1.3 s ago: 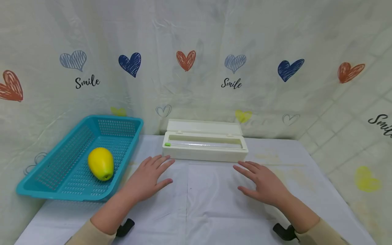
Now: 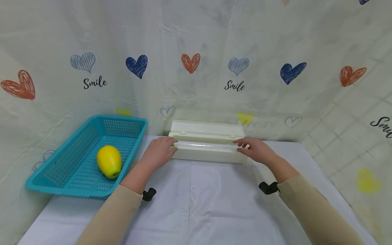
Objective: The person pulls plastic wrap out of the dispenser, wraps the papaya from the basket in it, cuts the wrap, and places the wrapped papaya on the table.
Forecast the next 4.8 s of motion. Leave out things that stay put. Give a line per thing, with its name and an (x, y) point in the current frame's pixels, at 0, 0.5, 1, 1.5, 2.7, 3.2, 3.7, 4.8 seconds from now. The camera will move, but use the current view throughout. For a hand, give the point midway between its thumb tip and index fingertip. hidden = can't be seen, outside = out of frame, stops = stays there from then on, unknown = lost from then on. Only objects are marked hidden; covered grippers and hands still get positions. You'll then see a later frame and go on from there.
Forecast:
left hand: (182, 146) (185, 144) (187, 145) (187, 143) (188, 142) (188, 143) (188, 142) (187, 137)
right hand: (241, 147) (237, 145) (233, 147) (231, 146) (237, 142) (237, 144) (242, 145) (244, 140)

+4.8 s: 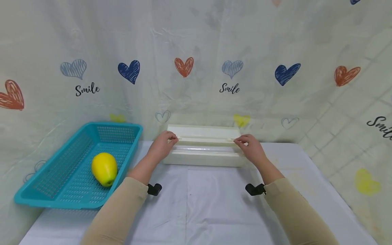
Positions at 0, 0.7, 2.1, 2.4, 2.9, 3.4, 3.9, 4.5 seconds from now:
clear plastic wrap sheet: (206, 145) (205, 143) (207, 138) (208, 137) (208, 135) (208, 133) (209, 131) (210, 129)
left hand: (182, 141) (181, 138) (182, 127) (182, 124) (183, 120) (182, 115) (183, 110) (183, 105)
right hand: (240, 143) (241, 137) (246, 128) (247, 126) (249, 122) (250, 115) (253, 111) (255, 106)

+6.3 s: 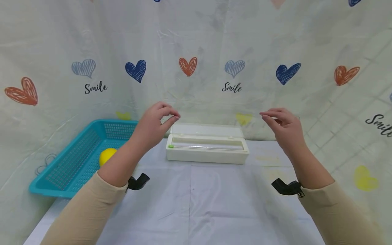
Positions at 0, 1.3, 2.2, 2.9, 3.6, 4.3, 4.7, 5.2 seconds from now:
clear plastic wrap sheet: (215, 131) (211, 177) (208, 185) stops
left hand: (184, 118) (183, 197) (180, 206) (181, 202) (143, 149) (116, 148) (117, 154) (122, 156)
right hand: (267, 115) (255, 197) (248, 210) (245, 202) (254, 156) (248, 148) stops

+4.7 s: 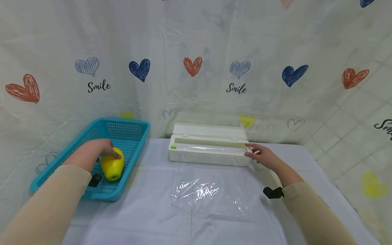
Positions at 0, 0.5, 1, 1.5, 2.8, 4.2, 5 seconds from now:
yellow papaya: (113, 164) (112, 163) (113, 164) (111, 160) (192, 164) (210, 177) (208, 175)
left hand: (119, 154) (124, 156) (126, 159) (124, 156) (203, 169) (222, 177) (202, 192)
right hand: (250, 150) (251, 150) (251, 150) (251, 150) (251, 151) (251, 150) (251, 173)

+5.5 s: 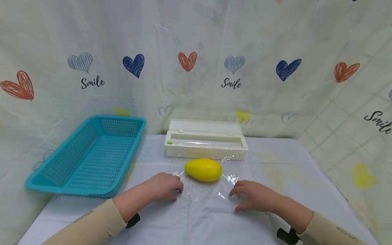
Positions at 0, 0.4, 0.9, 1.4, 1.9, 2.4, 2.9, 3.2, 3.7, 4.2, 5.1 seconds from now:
clear plastic wrap sheet: (207, 182) (207, 182) (207, 180) (206, 172) (207, 166) (208, 162) (207, 163) (206, 165) (206, 165) (203, 165) (206, 164)
left hand: (181, 198) (180, 197) (180, 192) (178, 181) (182, 168) (183, 163) (184, 164) (183, 164) (182, 164) (184, 159) (209, 165)
right hand: (238, 206) (238, 208) (241, 201) (245, 186) (245, 172) (243, 164) (241, 165) (240, 166) (239, 160) (221, 164) (217, 166)

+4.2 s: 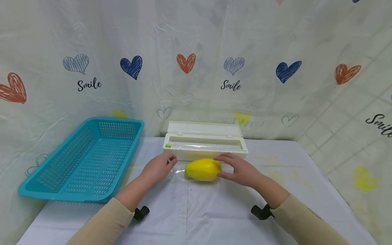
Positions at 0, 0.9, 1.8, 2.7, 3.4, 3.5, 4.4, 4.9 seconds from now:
yellow papaya: (204, 170) (205, 169) (205, 168) (205, 169) (207, 168) (207, 168) (206, 163) (207, 162)
clear plastic wrap sheet: (203, 169) (206, 167) (205, 166) (206, 166) (208, 165) (208, 165) (207, 160) (207, 159)
left hand: (182, 162) (209, 169) (209, 165) (208, 176) (209, 172) (209, 171) (209, 164) (210, 162)
right hand: (221, 168) (216, 169) (212, 167) (211, 166) (216, 164) stops

